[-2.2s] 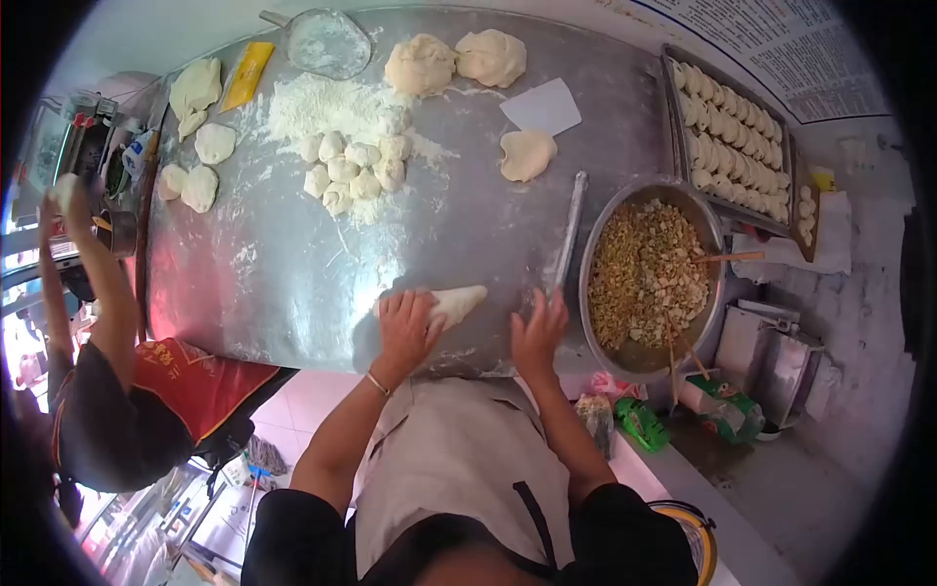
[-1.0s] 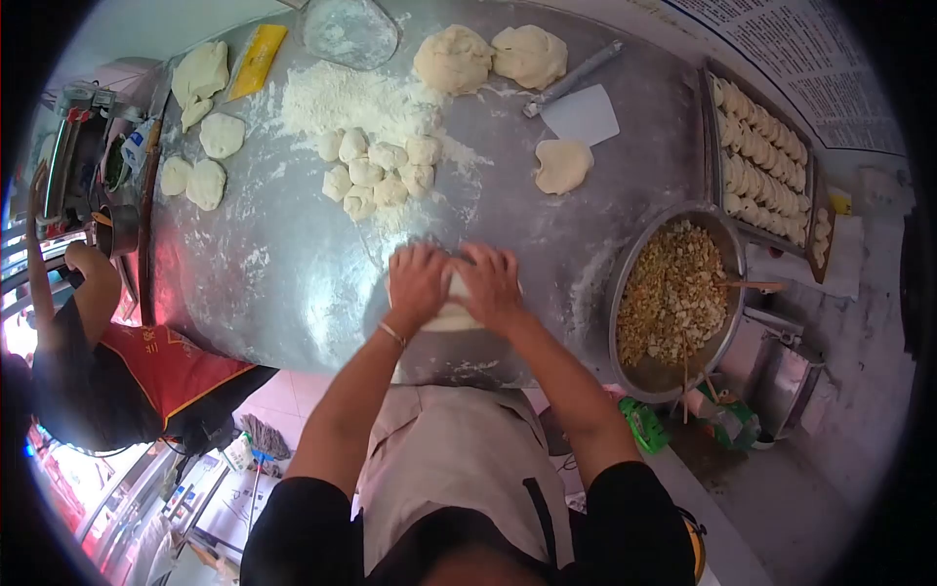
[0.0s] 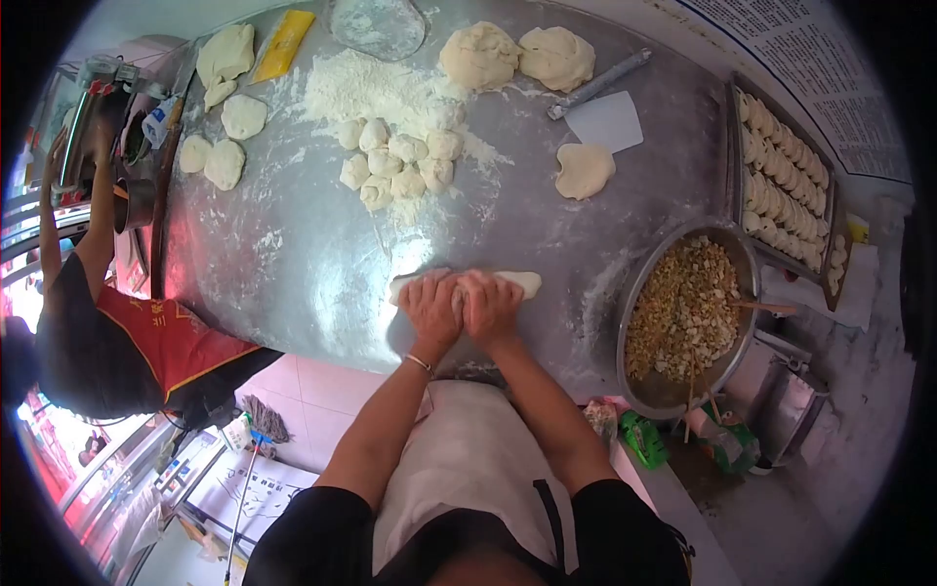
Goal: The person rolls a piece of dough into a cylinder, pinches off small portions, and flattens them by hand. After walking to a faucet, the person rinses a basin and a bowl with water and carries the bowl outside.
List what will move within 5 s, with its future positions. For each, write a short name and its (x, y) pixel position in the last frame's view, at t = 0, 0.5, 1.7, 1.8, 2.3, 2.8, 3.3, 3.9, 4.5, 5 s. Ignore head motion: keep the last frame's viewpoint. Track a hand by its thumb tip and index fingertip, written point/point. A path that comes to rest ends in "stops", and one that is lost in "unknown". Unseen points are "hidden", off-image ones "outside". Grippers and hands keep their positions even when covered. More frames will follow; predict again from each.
dough log: (466, 287) (467, 316) (480, 363) (485, 342) (494, 314) (486, 357) (474, 290) (480, 276) (469, 278) (465, 279)
left hand: (460, 287)/(453, 279) (460, 304)/(457, 300) (474, 372)/(479, 359) (476, 333)/(480, 322) (501, 316)/(514, 287) (475, 369)/(485, 348) (464, 273)/(459, 262) (481, 273)/(479, 266) (450, 305)/(446, 268) (441, 286)/(440, 282)
right hand: (461, 290)/(464, 276) (460, 315)/(466, 311) (487, 371)/(492, 373) (494, 331)/(499, 332) (544, 381)/(586, 373) (498, 352)/(504, 335) (470, 287)/(477, 279) (467, 296)/(466, 285) (497, 285)/(504, 267) (450, 272)/(455, 267)

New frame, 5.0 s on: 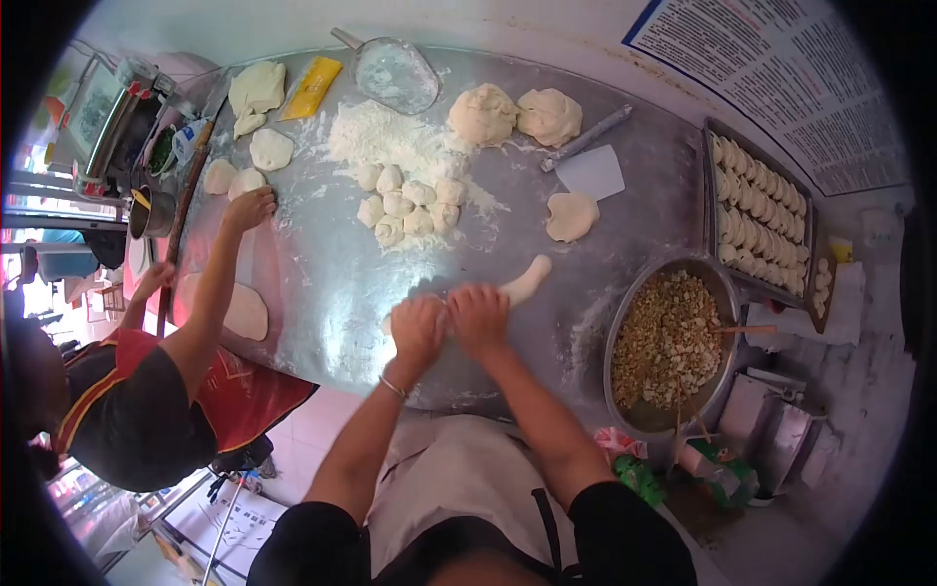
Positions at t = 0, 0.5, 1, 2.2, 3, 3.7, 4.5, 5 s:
dough log: (466, 309) (461, 312) (471, 330) (469, 369) (453, 355) (450, 338) (454, 338) (427, 334)
left hand: (444, 314)/(443, 311) (434, 277)/(434, 279) (469, 366)/(457, 335) (449, 433)/(452, 415) (427, 397)/(413, 362) (425, 383)/(411, 332) (406, 422)/(413, 403) (462, 346)/(454, 282)
right hand: (452, 303)/(456, 299) (455, 296)/(460, 295) (450, 288)/(462, 266) (523, 294)/(520, 298) (484, 370)/(492, 339) (477, 343)/(465, 313) (496, 272)/(495, 271) (478, 306)/(492, 277)

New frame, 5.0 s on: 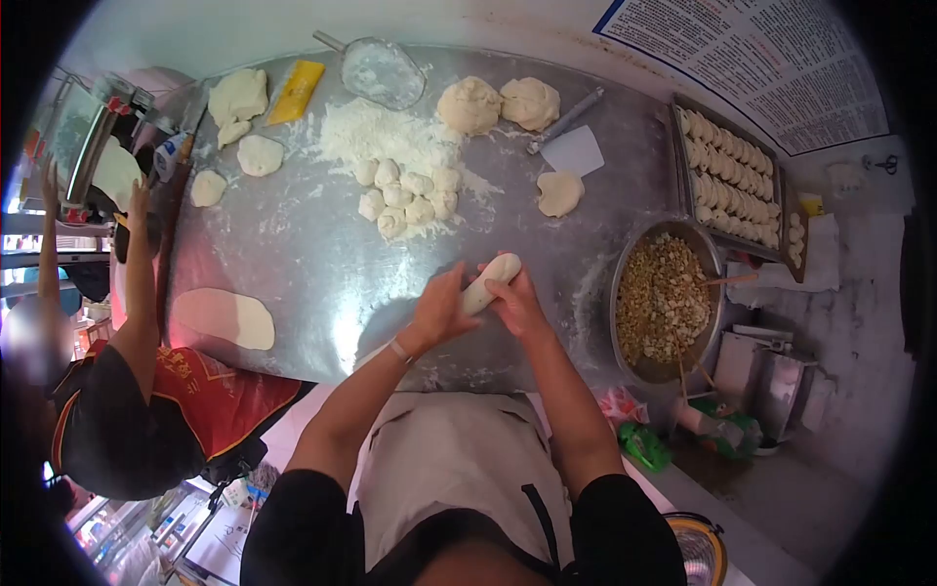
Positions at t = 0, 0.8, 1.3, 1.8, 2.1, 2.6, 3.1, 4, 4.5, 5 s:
dough log: (444, 315) (443, 319) (438, 318) (427, 328) (429, 327) (422, 328) (417, 336) stops
left hand: (477, 323)/(463, 262) (510, 298)/(501, 280) (514, 284)/(499, 263) (493, 309)/(479, 274) (493, 313)/(481, 285) (471, 323)/(460, 287) (474, 324)/(461, 296) (461, 333)/(448, 293) (463, 334)/(450, 292) (469, 334)/(460, 314)
right hand: (491, 281)/(499, 254) (508, 295)/(506, 273) (507, 206)/(506, 187) (485, 313)/(485, 289) (485, 306)/(484, 289) (517, 248)/(517, 224) (466, 330)/(466, 305) (487, 253)/(477, 232) (458, 339)/(457, 314) (473, 336)/(470, 320)

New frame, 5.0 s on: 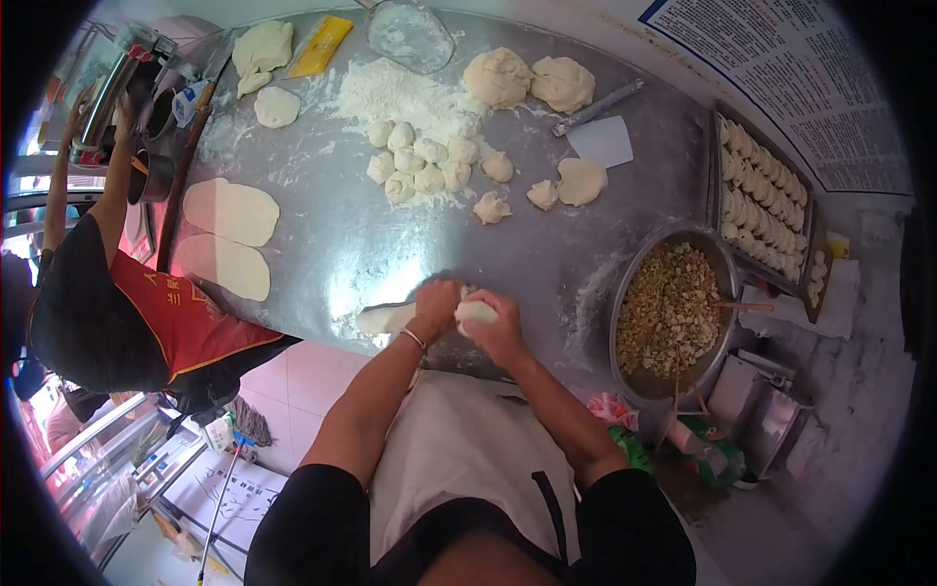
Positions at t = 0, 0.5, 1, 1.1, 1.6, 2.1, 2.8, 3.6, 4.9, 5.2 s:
dough log: (410, 315) (416, 314) (410, 312) (409, 310) (405, 313) (404, 319) (409, 314) (394, 324) (384, 330) (364, 318)
small dough portion: (476, 312) (526, 238) stops
small dough portion: hidden hidden (458, 299) (454, 300) (443, 232) stops
small dough portion: hidden hidden hidden hidden hidden hidden hidden (427, 309) (408, 227) (408, 227)
small dough portion: hidden hidden hidden hidden hidden hidden hidden hidden (404, 327) (410, 275)
left hand: (464, 314)/(458, 291) (451, 325)/(445, 283) (457, 312)/(448, 301) (458, 312)/(448, 302) (433, 323)/(428, 291) (447, 318)/(435, 289) (433, 325)/(422, 293) (433, 320)/(422, 311) (414, 321)/(405, 316) (384, 316)/(372, 301)
right hand: (462, 318)/(462, 301) (451, 321)/(454, 293) (446, 307)/(452, 293) (445, 305)/(450, 294) (450, 293)/(444, 267) (431, 323)/(432, 301) (470, 302)/(461, 279) (412, 317)/(415, 307) (392, 333)/(393, 322) (412, 312)/(398, 282)

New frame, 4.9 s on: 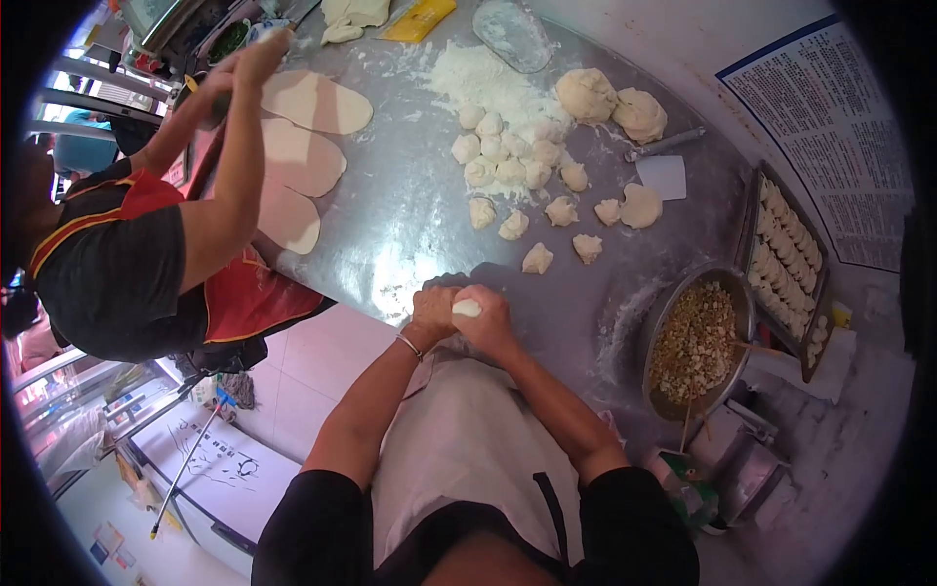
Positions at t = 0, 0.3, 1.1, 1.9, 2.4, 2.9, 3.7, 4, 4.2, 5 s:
dough log: (442, 308) (421, 292) (499, 313) (506, 318) (499, 323) (502, 322) (500, 299) stops
small dough portion: (467, 308) (480, 258) stops
small dough portion: hidden hidden (516, 314) (562, 296) stops
tiny dough scrap: hidden hidden hidden hidden hidden hidden (490, 313) (500, 313) (522, 320) (478, 296)
left hand: (467, 306)/(457, 299) (440, 294)/(431, 277) (505, 324)/(505, 303) (515, 287)/(523, 303) (493, 294)/(500, 300) (488, 297)/(498, 297) (492, 314)/(495, 304) (496, 309)/(498, 309) (450, 278)/(454, 280) (476, 294)/(475, 292)
right hand: (456, 311)/(460, 300) (474, 294)/(471, 261) (511, 322)/(518, 301) (522, 341)/(530, 298) (496, 338)/(504, 309) (496, 332)/(504, 312) (500, 328)/(502, 307) (506, 323)/(510, 306) (522, 332)/(519, 321) (486, 302)/(482, 286)

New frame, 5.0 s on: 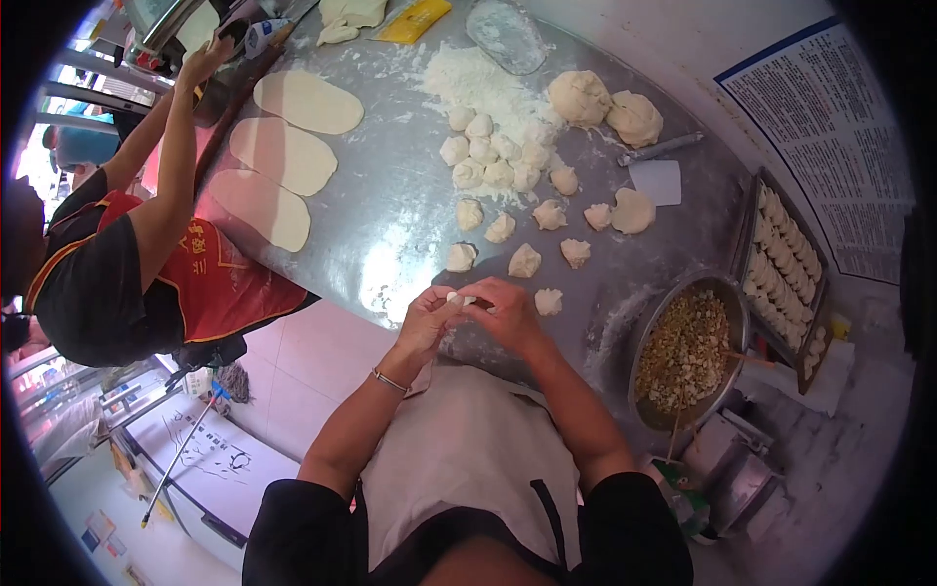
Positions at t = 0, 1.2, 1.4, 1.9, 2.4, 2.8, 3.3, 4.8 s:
small dough portion: (564, 179) (564, 179) (564, 179) (584, 185) (578, 184) (578, 184) (578, 184) hidden
tiny dough scrap: (458, 299) (514, 279) (579, 286) (602, 270) (563, 280) (540, 324) (567, 292) (586, 306)
left hand: (457, 296)/(457, 294) (506, 278)/(505, 271) (566, 216)/(560, 190) (578, 194)/(592, 171) (557, 279)/(558, 277) (498, 256)/(506, 252) (503, 236)/(520, 216) (570, 197)/(591, 195)
right hand: (465, 305)/(461, 289) (516, 285)/(513, 270) (579, 283)/(573, 279) (604, 277)/(604, 264) (569, 285)/(572, 273) (541, 324)/(538, 317) (567, 297)/(562, 289) (589, 308)/(585, 302)

